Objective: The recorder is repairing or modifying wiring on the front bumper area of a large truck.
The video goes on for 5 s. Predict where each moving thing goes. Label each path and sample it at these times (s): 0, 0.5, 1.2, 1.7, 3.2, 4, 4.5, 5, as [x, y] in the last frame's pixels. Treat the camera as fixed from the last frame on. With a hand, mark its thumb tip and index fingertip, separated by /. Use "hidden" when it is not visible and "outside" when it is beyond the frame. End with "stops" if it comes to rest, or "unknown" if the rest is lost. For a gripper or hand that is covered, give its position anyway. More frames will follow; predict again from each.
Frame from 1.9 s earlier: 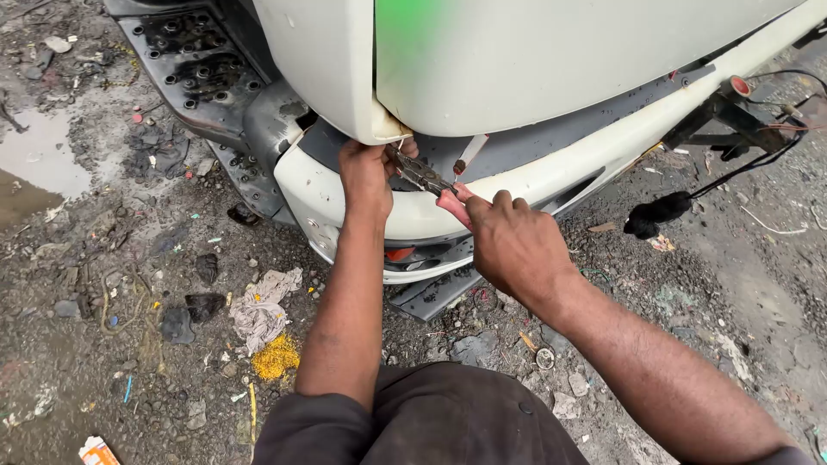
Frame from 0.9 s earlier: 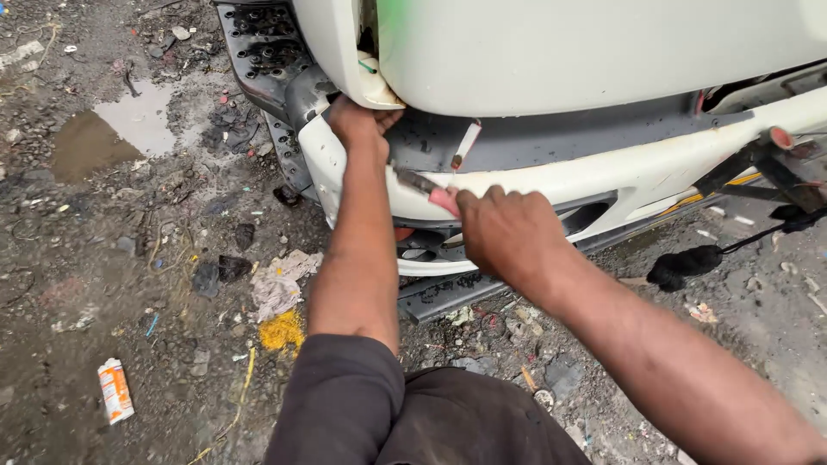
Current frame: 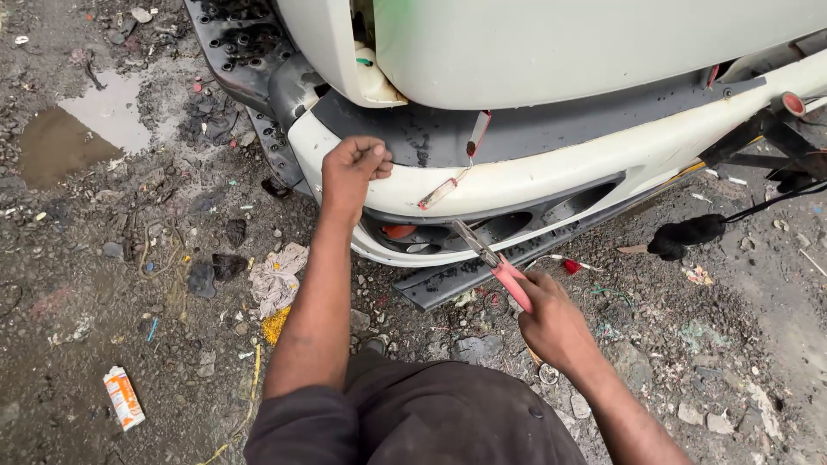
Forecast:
pliers with pink handles: [498, 265] [449, 225] [390, 189] [396, 181] [394, 178] [405, 182] [438, 161] [394, 185]
left hand: [381, 147]/[382, 145] [370, 103]/[370, 93] [382, 120]/[384, 115] [378, 111]/[385, 111] [375, 118]/[385, 114] [375, 122]/[379, 133] [405, 131]/[398, 127] [361, 119]/[371, 121]
right hand: [530, 313]/[512, 274] [441, 282]/[436, 252] [370, 244]/[371, 211] [386, 228]/[390, 208] [386, 238]/[393, 204] [419, 231]/[419, 204] [433, 224]/[449, 200] [388, 249]/[383, 206]

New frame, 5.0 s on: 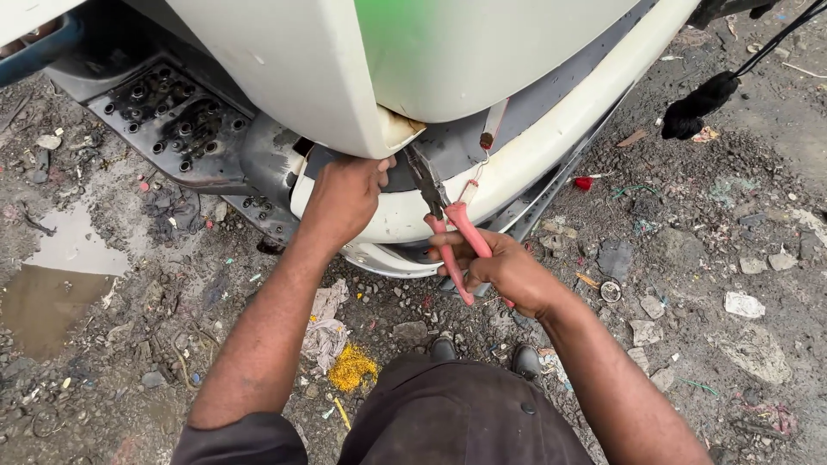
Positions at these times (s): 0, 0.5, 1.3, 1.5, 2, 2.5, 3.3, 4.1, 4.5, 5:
pliers with pink handles: [443, 214] [428, 188] [425, 188] [426, 185] [412, 196] [410, 196] [418, 185] [414, 185] [417, 182] [407, 195]
left hand: [376, 165]/[384, 161] [392, 159]/[390, 178] [392, 158]/[393, 176] [418, 177]/[382, 180] [409, 171]/[400, 149] [401, 175]/[387, 158] [408, 174]/[399, 140] [405, 178]/[374, 170] [407, 178]/[364, 182] [403, 166]/[370, 170]
right hand: [475, 282]/[439, 238] [458, 244]/[432, 203] [456, 233]/[448, 206] [442, 233]/[428, 228] [433, 262]/[402, 229] [429, 267]/[391, 223] [430, 250]/[417, 232] [444, 248]/[417, 219] [444, 242]/[430, 230] [421, 263]/[390, 232]

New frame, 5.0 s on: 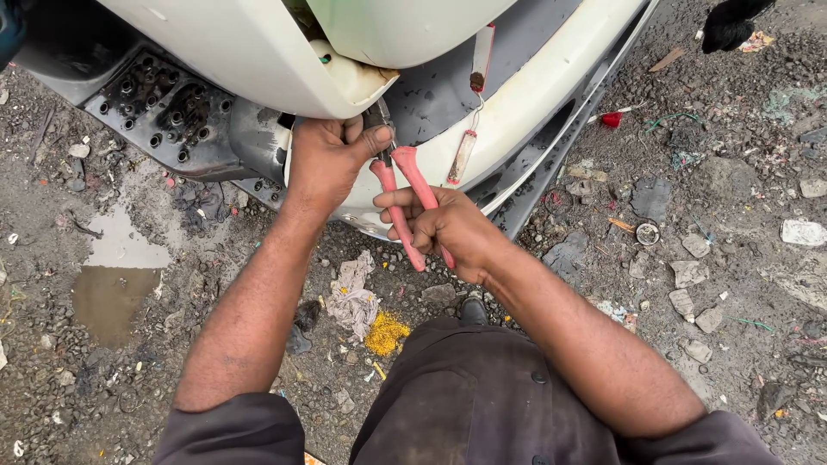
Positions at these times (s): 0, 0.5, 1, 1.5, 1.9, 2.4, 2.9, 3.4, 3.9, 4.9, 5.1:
pliers with pink handles: [397, 165] [406, 158] [403, 172] [435, 225] [437, 224] [434, 224] [396, 160] [391, 157] [391, 129] [406, 128] [397, 131]
left hand: [387, 134]/[350, 145] [393, 146]/[350, 153] [394, 144]/[357, 151] [341, 129]/[321, 116] [329, 87]/[334, 81] [341, 116]/[331, 120] [319, 98]/[314, 92] [323, 104]/[320, 100] [320, 101]/[321, 101] [342, 81]/[360, 51] [335, 85]/[363, 96]
right hand: [419, 237]/[385, 207] [424, 215]/[403, 197] [425, 242]/[394, 208] [465, 299]/[432, 254] [461, 298]/[434, 261] [457, 296]/[432, 258] [431, 232]/[402, 202] [429, 219]/[397, 189] [442, 177]/[410, 164] [438, 176]/[415, 176] [427, 182]/[408, 182]

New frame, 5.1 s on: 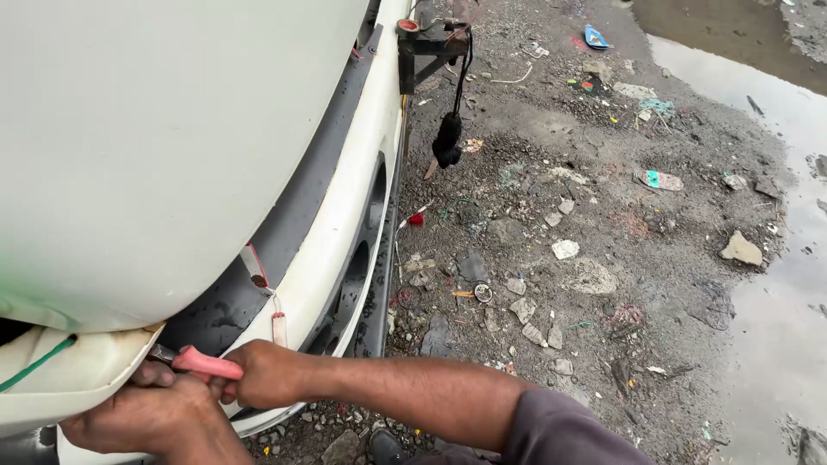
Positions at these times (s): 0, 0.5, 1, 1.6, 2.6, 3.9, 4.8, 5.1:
pliers with pink handles: [185, 359] [211, 358] [186, 359] [197, 382] [313, 397] [265, 358] [272, 355] [264, 354]
left hand: [74, 373]/[117, 364] [91, 365]/[93, 350] [88, 377]/[94, 379] [81, 390]/[88, 396] [133, 368]/[140, 356] [168, 350]/[169, 341] stops
right hand: [240, 389]/[221, 398] [236, 406]/[240, 409] [248, 385]/[237, 387] [251, 429]/[226, 428] [363, 447]/[331, 433] [321, 385]/[293, 372] [327, 376]/[300, 358] [321, 382]/[288, 365]

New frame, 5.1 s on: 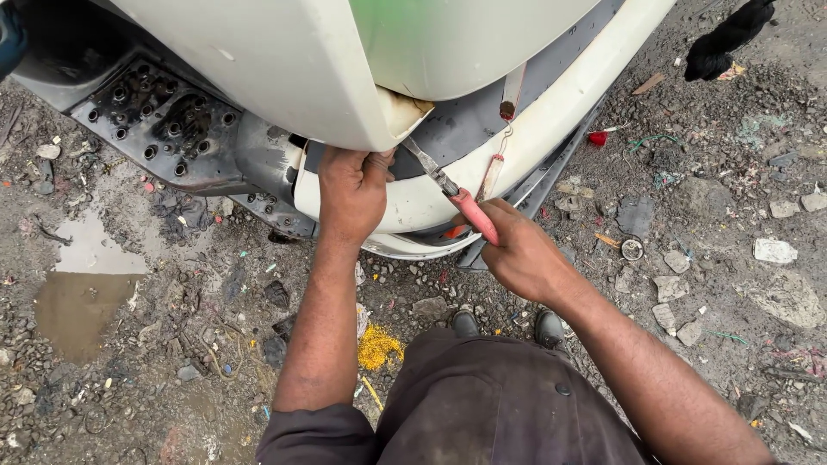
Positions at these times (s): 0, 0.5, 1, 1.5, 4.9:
pliers with pink handles: [456, 194] [462, 195] [467, 187] [468, 171] [599, 280]
right hand: [493, 249]/[468, 216] [490, 240]/[478, 215] [507, 225]/[486, 202] [522, 208]/[509, 194] [574, 314]/[572, 305]

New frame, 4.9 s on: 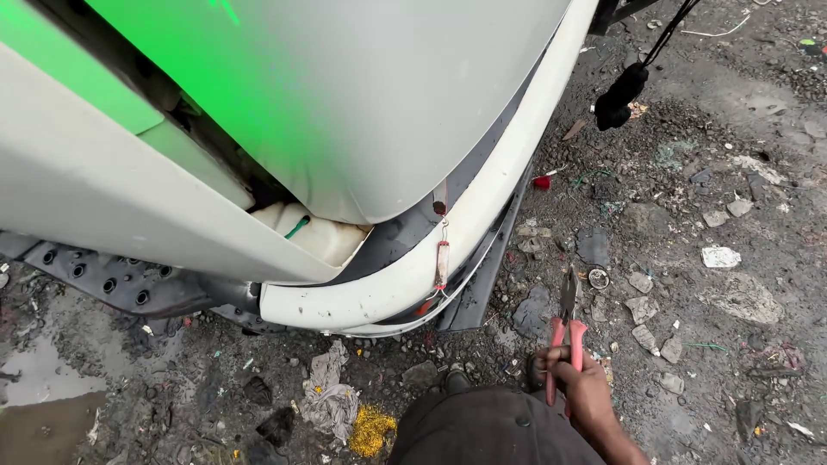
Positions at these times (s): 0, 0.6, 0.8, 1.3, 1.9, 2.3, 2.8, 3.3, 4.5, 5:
pliers with pink handles: [567, 328] [518, 331] [505, 334] [588, 318] [590, 334] [481, 386] [483, 387] [500, 390] [582, 326] [555, 308]
thin light-green wire: hidden [396, 437] [461, 420] [508, 364] [517, 413] [437, 401] [443, 401] [489, 432] [442, 346] [436, 321]
right hand: [555, 367]/[550, 357] [528, 377]/[517, 370] [528, 375]/[513, 373] [597, 358]/[591, 357] [601, 369]/[582, 350] [531, 408]/[493, 375] [526, 409]/[503, 383] [548, 430]/[524, 424] [574, 361]/[581, 348] [556, 301]/[542, 286]

